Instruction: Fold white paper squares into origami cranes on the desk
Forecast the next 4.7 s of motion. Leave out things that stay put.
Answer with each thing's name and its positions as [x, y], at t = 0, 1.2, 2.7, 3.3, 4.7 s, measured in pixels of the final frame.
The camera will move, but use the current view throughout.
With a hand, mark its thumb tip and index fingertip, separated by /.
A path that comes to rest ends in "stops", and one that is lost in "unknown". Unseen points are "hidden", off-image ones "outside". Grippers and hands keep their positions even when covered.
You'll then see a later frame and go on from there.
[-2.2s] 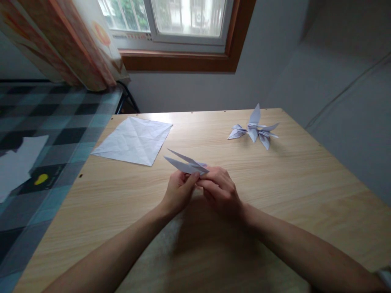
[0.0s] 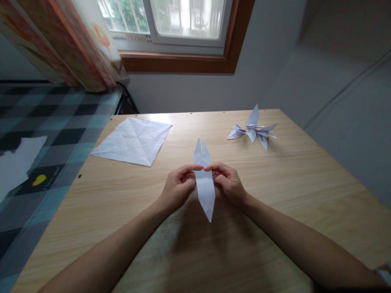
white origami crane: [203, 177] [197, 167] [202, 171] [205, 162] [200, 167]
left hand: [199, 182]/[203, 170] [206, 181]/[204, 171] [203, 177]/[201, 180] [206, 179]/[199, 171] [202, 178]/[195, 170]
right hand: [214, 180]/[205, 172] [203, 183]/[201, 172] [203, 178]/[208, 182] [206, 173]/[212, 174] [203, 177]/[207, 172]

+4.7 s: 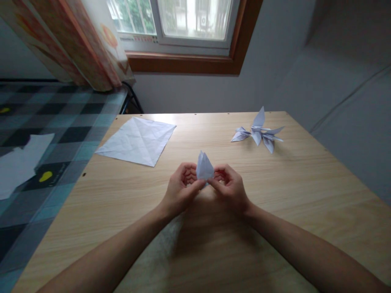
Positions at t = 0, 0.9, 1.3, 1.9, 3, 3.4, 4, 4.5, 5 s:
white origami crane: [205, 168] [205, 183] [206, 184] [206, 180] [202, 168] [201, 168] [195, 184] [197, 191] [198, 191]
left hand: [207, 181]/[199, 172] [206, 193]/[204, 193] [206, 185]/[205, 196] [205, 182]/[200, 197] [181, 160]/[173, 156] [189, 169]/[180, 153] [198, 175]/[197, 178] [203, 181]/[202, 185] [204, 182]/[202, 187]
right hand: [207, 179]/[211, 174] [203, 196]/[211, 190] [203, 200]/[213, 190] [214, 183]/[215, 190] [229, 173]/[229, 181] [211, 183]/[210, 194] [214, 176]/[213, 178] [212, 180]/[202, 175] [214, 179]/[202, 177]

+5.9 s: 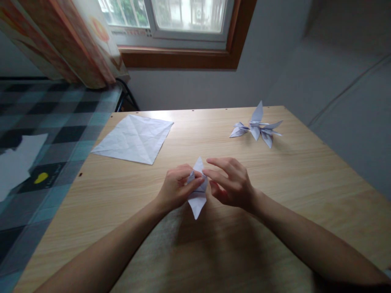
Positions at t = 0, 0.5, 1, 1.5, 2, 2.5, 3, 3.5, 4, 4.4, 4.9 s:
white origami crane: [197, 187] [201, 183] [207, 171] [250, 133] [246, 129] [233, 125] [225, 134] stops
creased white paper square: [137, 138] [137, 138] [137, 138] [137, 138] [137, 138] [137, 138] [137, 138] [172, 181] [203, 198] [202, 198] [200, 187]
left hand: [203, 178]/[203, 182] [201, 176]/[201, 176] [184, 161]/[189, 158] [186, 162]/[190, 161] [187, 163]/[191, 162] [188, 163]/[190, 163] [180, 161]/[177, 152] [211, 190]/[203, 172] [214, 208]/[219, 183] [188, 196]/[189, 166] [186, 183]/[188, 161]
right hand: [211, 181]/[205, 177] [209, 173]/[209, 175] [217, 163]/[216, 160] [261, 133]/[261, 132] [252, 130]/[252, 128] [242, 121]/[239, 119] [243, 139]/[248, 130] [225, 168]/[222, 157] [202, 197]/[200, 160] [222, 195]/[220, 165] [228, 215]/[218, 195]

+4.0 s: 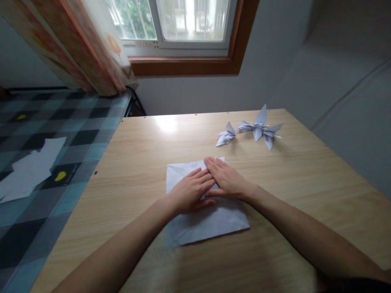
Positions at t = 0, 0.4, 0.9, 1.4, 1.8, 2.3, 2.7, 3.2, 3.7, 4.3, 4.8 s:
creased white paper square: [204, 195] [204, 195] [202, 185] [203, 182] [211, 182] [209, 185] [206, 170] [202, 167] [201, 169] [203, 168] [193, 167]
left hand: [215, 205]/[220, 182] [191, 193]/[192, 166] [189, 182]/[191, 161] [184, 222]/[194, 180] [184, 217]/[195, 178] [178, 190]/[189, 187] [179, 177]/[178, 160] [182, 182]/[194, 173] [184, 181]/[190, 169] [185, 182]/[187, 168] [198, 187]/[198, 185]
right hand: [204, 195]/[203, 161] [223, 194]/[222, 166] [228, 213]/[219, 194] [238, 191]/[234, 186] [244, 185]/[248, 183] [234, 190]/[227, 187] [234, 174]/[234, 164] [213, 178]/[211, 155] [211, 183]/[211, 158] [223, 178]/[219, 178] [209, 185]/[206, 180]

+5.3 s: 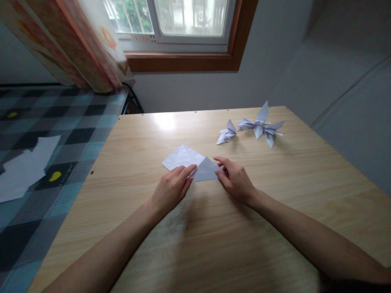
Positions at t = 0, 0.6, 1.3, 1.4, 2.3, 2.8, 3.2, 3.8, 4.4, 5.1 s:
creased white paper square: [192, 164] [192, 165] [190, 161] [187, 155] [201, 175] [199, 170] [197, 170] [198, 171] [201, 168] [206, 162]
left hand: [192, 178]/[197, 169] [194, 185]/[204, 174] [188, 174]/[190, 171] [182, 168]/[184, 167] [193, 182]/[197, 169] [193, 181]/[197, 167] [195, 184]/[200, 171] [197, 188]/[199, 172] [189, 173]/[188, 187] [188, 154]/[183, 165]
right hand: [218, 171]/[212, 162] [225, 182]/[221, 184] [221, 184]/[212, 182] [221, 182]/[212, 182] [213, 190]/[210, 192] [217, 172]/[211, 167] [215, 185]/[205, 178] [224, 176]/[224, 183] [226, 195]/[217, 154] [208, 159]/[211, 165]

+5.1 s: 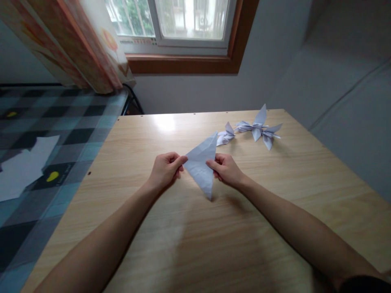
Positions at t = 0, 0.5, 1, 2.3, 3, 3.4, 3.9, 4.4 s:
creased white paper square: [203, 164] [209, 164] [204, 170] [206, 171] [204, 173] [208, 173] [203, 163] [203, 163]
left hand: [185, 156]/[180, 166] [217, 191]/[204, 151] [215, 188]/[204, 150] [189, 169]/[202, 162] [200, 182]/[201, 180] [201, 185]/[199, 181] [202, 180]/[193, 179] [197, 176]/[193, 177]
right hand: [205, 161]/[209, 167] [208, 165]/[213, 171] [205, 169]/[209, 169] [220, 165]/[207, 164] [198, 192]/[197, 158] [210, 195]/[208, 160] [211, 189]/[209, 167] [211, 173]/[215, 176]

